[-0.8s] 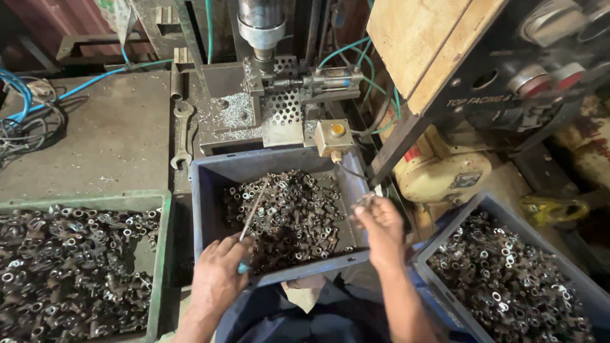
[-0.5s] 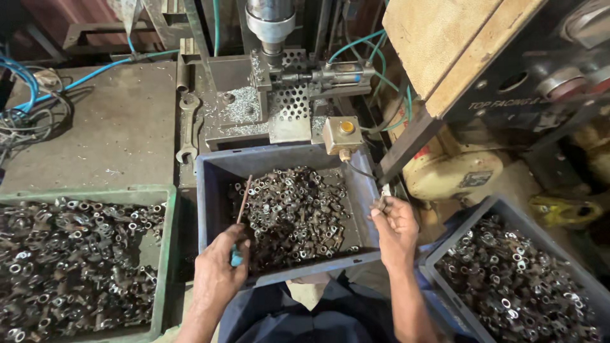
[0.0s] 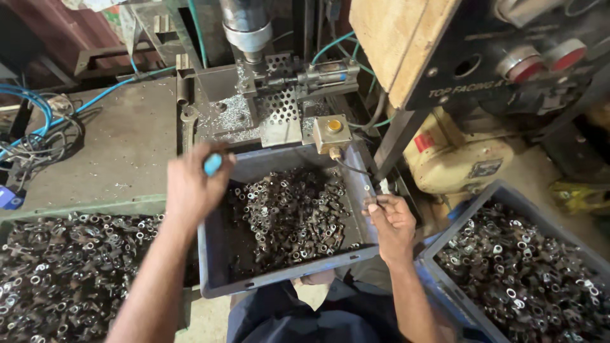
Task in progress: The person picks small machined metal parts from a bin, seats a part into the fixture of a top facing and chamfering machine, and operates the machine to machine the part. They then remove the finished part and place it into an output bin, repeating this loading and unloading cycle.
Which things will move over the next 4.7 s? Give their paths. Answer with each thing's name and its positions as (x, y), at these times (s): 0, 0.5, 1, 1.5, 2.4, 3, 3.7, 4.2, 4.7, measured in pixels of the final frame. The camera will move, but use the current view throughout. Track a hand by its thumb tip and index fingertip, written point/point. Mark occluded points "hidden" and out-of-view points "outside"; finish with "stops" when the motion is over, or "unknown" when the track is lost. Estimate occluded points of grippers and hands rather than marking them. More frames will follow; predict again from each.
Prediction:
blue-handled screwdriver: (221, 160) (263, 94) (228, 153) (243, 199) (245, 200) (155, 213) (85, 245) (70, 244) (54, 242)
small metal banjo fitting: (370, 196) (370, 197) (367, 195) (279, 104) (260, 82) stops
left hand: (232, 159)/(225, 149) (242, 95)/(233, 98) (228, 161)/(229, 152) (242, 200)/(242, 189) (243, 203)/(243, 188) (164, 212)/(158, 201) (109, 275)/(104, 267) (97, 257)/(93, 252) (86, 254)/(84, 252)
right hand: (372, 207)/(376, 198) (371, 209)/(372, 203) (373, 200)/(374, 193) (300, 106)/(301, 103) (338, 135)/(347, 113) (350, 183)/(367, 152) (356, 220)/(362, 203) stops

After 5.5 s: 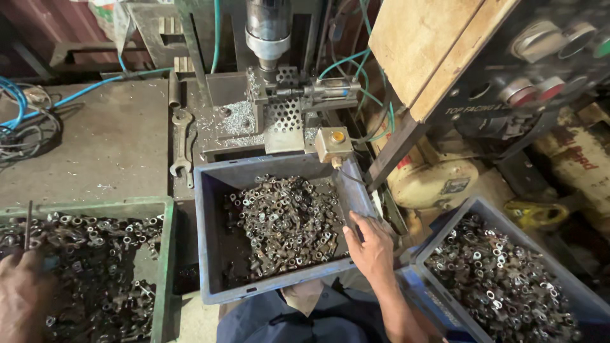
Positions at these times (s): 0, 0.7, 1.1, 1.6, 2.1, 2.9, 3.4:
blue-handled screwdriver: (27, 240) (259, 251) (243, 247) (236, 117) (237, 99) (232, 215) (233, 215)
small metal banjo fitting: hidden (282, 253) (341, 223) (357, 213) (351, 214) (285, 111) (281, 101)
left hand: (44, 260)/(42, 257) (277, 250)/(276, 254) (255, 252)/(245, 236) (231, 127)/(231, 117) (244, 120)/(242, 112) (235, 214)/(233, 203) (236, 213)/(234, 202)
right hand: (346, 228)/(352, 213) (286, 263)/(286, 245) (339, 231)/(341, 219) (357, 223)/(361, 214) (356, 222)/(357, 215) (290, 109)/(291, 110) (288, 116)/(291, 105)

